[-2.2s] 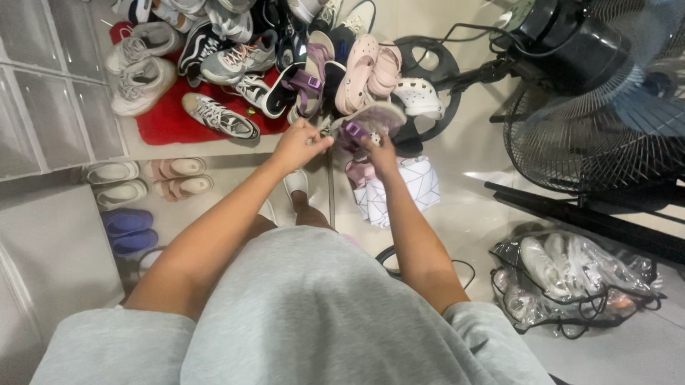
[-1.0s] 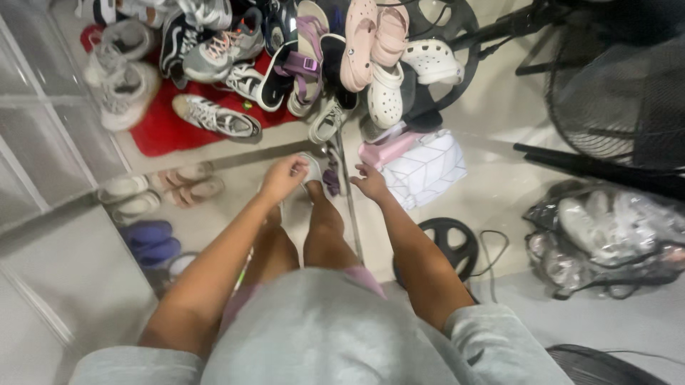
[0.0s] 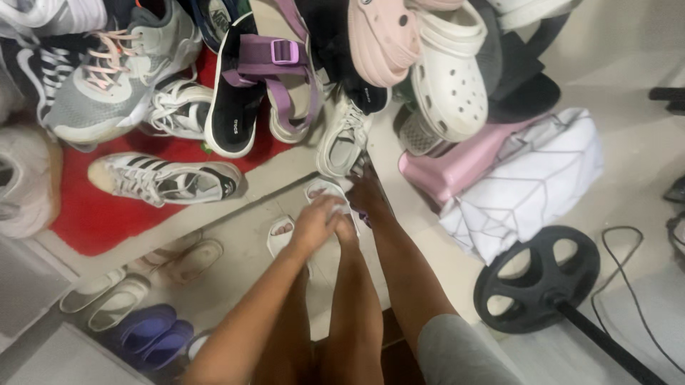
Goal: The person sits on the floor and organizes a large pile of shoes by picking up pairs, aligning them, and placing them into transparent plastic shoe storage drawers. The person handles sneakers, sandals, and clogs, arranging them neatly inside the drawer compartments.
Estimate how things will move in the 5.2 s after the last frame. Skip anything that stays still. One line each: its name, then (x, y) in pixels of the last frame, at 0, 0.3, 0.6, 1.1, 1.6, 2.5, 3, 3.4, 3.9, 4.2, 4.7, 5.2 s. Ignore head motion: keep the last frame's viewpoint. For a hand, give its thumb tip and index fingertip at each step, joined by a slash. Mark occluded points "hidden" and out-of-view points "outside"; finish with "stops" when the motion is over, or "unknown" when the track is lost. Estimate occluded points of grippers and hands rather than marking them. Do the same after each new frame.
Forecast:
purple-strapped sandal: (362, 192) (363, 183) (378, 199) (489, 256) outside outside (679, 176) stops
left hand: (339, 213)/(341, 202) (337, 232)/(339, 222) (340, 236)/(344, 223) (422, 302)/(404, 196) unknown
right hand: (350, 194)/(349, 178) (348, 187)/(351, 172) (372, 241)/(378, 213) (519, 372)/(562, 286) outside outside unknown

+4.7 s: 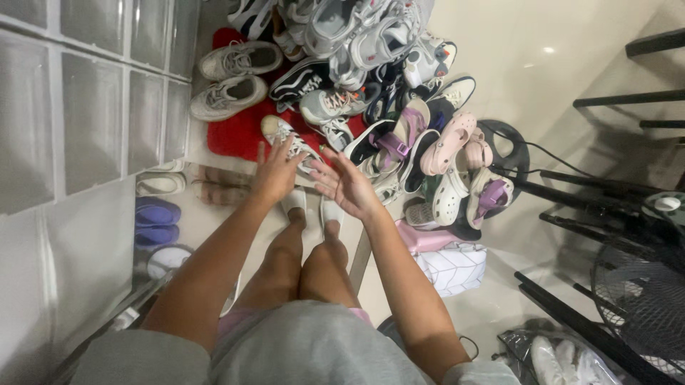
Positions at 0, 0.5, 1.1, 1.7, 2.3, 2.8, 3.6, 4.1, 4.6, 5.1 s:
gray sneaker with raised tongue: (337, 21) (337, 21) (346, 12) (317, 97) (280, 176) (250, 203) (144, 221) (135, 176) (163, 164) (171, 168)
gray knit sneaker: (380, 41) (380, 41) (386, 41) (357, 112) (314, 155) (265, 178) (148, 182) (146, 139) (176, 132) (182, 137)
white gum-sole sneaker: (229, 97) (229, 97) (229, 97) (229, 97) (229, 97) (229, 97) (229, 97) (229, 97) (229, 97) (210, 72)
left hand: (295, 167)/(306, 150) (317, 92)/(328, 67) (326, 42)/(342, 25) (332, 129)/(352, 104) (311, 202)/(303, 179) (273, 201)/(265, 194) (148, 200)/(153, 208) (144, 154)/(149, 153) (176, 139)/(173, 145) (180, 142)/(180, 141)
right hand: (342, 154)/(323, 149) (350, 84)/(381, 62) (366, 68)/(377, 60) (352, 137)/(361, 125) (310, 195)/(308, 177) (264, 203)/(250, 190) (210, 190)/(200, 173) (216, 126)/(203, 104) (217, 100)/(206, 81) (221, 86)/(221, 78)

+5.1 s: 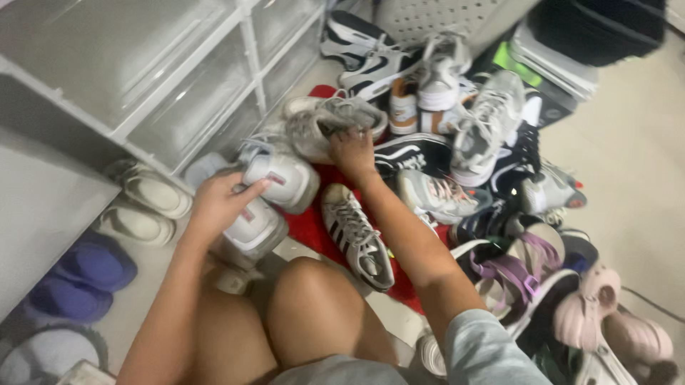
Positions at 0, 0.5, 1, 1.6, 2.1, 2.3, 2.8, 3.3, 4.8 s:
gray sneaker with raised tongue: (238, 214) (279, 170) (359, 32) (348, 66) (340, 64) (344, 58) (343, 107) stops
gray knit sneaker: (278, 176) (325, 130) (408, 32) (392, 60) (384, 83) stops
white gum-sole sneaker: (326, 133) (399, 117) (442, 134) (481, 88) (416, 26) (426, 11) hidden hidden hidden
white black-striped sneaker with green tag: (356, 235) (356, 235) (356, 235) (356, 235) (356, 235) (356, 235) (355, 216) (346, 215) (309, 190)
white black-striped sneaker: (428, 238) (428, 238) (428, 238) (428, 238) (428, 238) (428, 238) (428, 238) (428, 238) (400, 222)
left hand: (267, 185)/(264, 185) (309, 134)/(299, 135) (397, 44)/(387, 38) (381, 87)/(376, 68) (372, 104)/(359, 50) (367, 106)/(347, 54) (361, 232)/(363, 207) (347, 214)/(356, 202) (341, 241)/(343, 220)
right hand: (333, 149)/(338, 141) (416, 151)/(431, 142) (452, 162)/(459, 155) (497, 127)/(501, 119) (399, 48)/(409, 16) (399, 70)/(415, 41) (378, 245)/(380, 216) (375, 238)/(371, 210) (392, 234)/(393, 222)

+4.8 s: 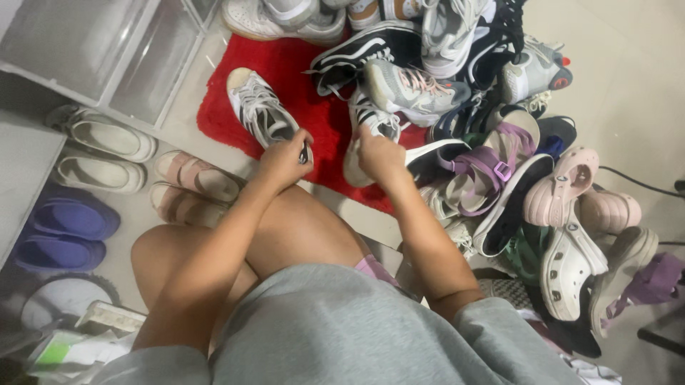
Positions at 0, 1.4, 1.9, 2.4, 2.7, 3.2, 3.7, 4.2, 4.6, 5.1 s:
white black-striped sneaker with green tag: (264, 112) (275, 97) (261, 95) (269, 97) (271, 103) (269, 99) stops
white black-striped sneaker: (369, 134) (211, 135) (215, 120) (225, 126) (227, 130) (225, 131) (220, 130) (204, 140) (137, 206) (143, 139)
clear plastic shoe drawer door: (157, 64) (157, 64) (157, 64) (157, 64) (157, 64) (157, 64) (157, 64) (151, 76) (186, 102) (197, 105)
left hand: (309, 162)/(307, 140) (241, 140)/(240, 137) (284, 161)/(280, 149) (259, 159)/(244, 130) (260, 141)/(265, 115) (246, 132)/(246, 105) (283, 175)/(265, 163) (254, 167)/(236, 144) (159, 197)/(154, 181) (191, 141)/(169, 124)
right hand: (363, 148)/(362, 136) (321, 151)/(314, 139) (278, 138)/(271, 125) (282, 133)/(285, 128) (287, 125)/(286, 114) (265, 144)/(257, 121) (146, 75)/(110, 45) (135, 62)/(134, 59) (203, 103)/(191, 98) (220, 118)/(195, 91)

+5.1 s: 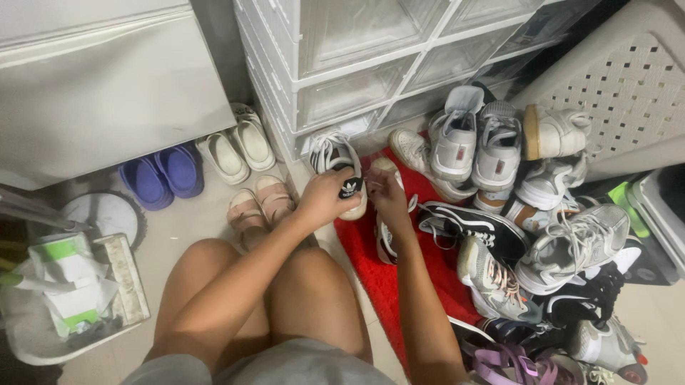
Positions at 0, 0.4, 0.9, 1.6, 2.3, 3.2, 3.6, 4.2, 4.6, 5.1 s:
white black-striped sneaker with green tag: (387, 209) (387, 209) (387, 209) (387, 209) (387, 209) (390, 211) (422, 228) (376, 162) (364, 134) (345, 121)
white black-striped sneaker: (337, 173) (331, 158) (324, 146) (310, 137) stops
left hand: (360, 196)/(353, 176) (350, 188)/(350, 169) (315, 219)/(305, 187) (318, 219)/(305, 183) (316, 217)/(305, 188) (314, 213)/(301, 189) (317, 224)/(302, 187) (319, 216)/(303, 183) (322, 219)/(308, 182) (322, 216)/(308, 179)
right hand: (370, 193)/(370, 167) (340, 189)/(350, 160) (321, 166)/(337, 147) (301, 139)/(316, 125) (344, 174)/(350, 163) (387, 261)/(406, 257) (430, 266)/(436, 265) (382, 203)/(394, 198) (355, 152)/(372, 145) (335, 122)/(351, 109)

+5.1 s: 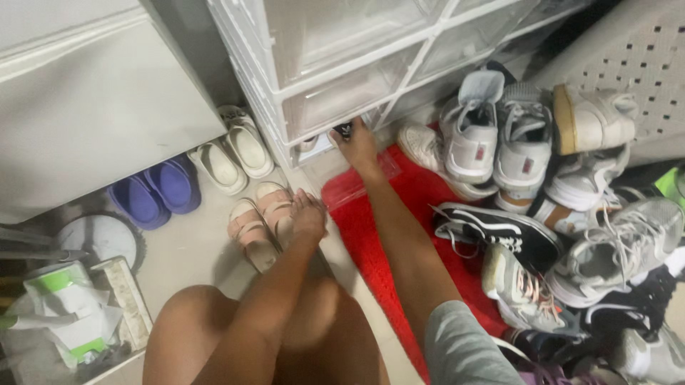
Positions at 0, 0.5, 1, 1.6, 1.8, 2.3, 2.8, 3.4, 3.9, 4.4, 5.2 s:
clear plastic shoe drawer door: (348, 176) (348, 176) (350, 175) (341, 156) (335, 139) (337, 141) (337, 135) (338, 140) stops
gray sneaker with pink laces: (524, 291) (524, 291) (524, 291) (524, 291) (524, 291) (524, 291) (524, 291) (524, 291) (524, 291) (521, 294) (441, 268)
left hand: (326, 232)/(308, 193) (325, 232)/(308, 193) (325, 233)/(306, 193) (326, 235)/(308, 195) (326, 234)/(307, 193) (321, 225)/(309, 194) (327, 233)/(308, 195) (324, 236)/(308, 197) (314, 245)/(309, 204) (331, 241)/(320, 203) (442, 295)/(450, 273)
right hand: (332, 133)/(348, 117) (329, 124)/(333, 113) (376, 171)/(412, 156) (338, 163)/(371, 141) (304, 157)/(358, 127) (299, 153)/(355, 124) (314, 140)/(389, 102) (322, 144)/(388, 110) (380, 235)/(385, 213) (536, 329)/(577, 315) (466, 310)/(482, 291)

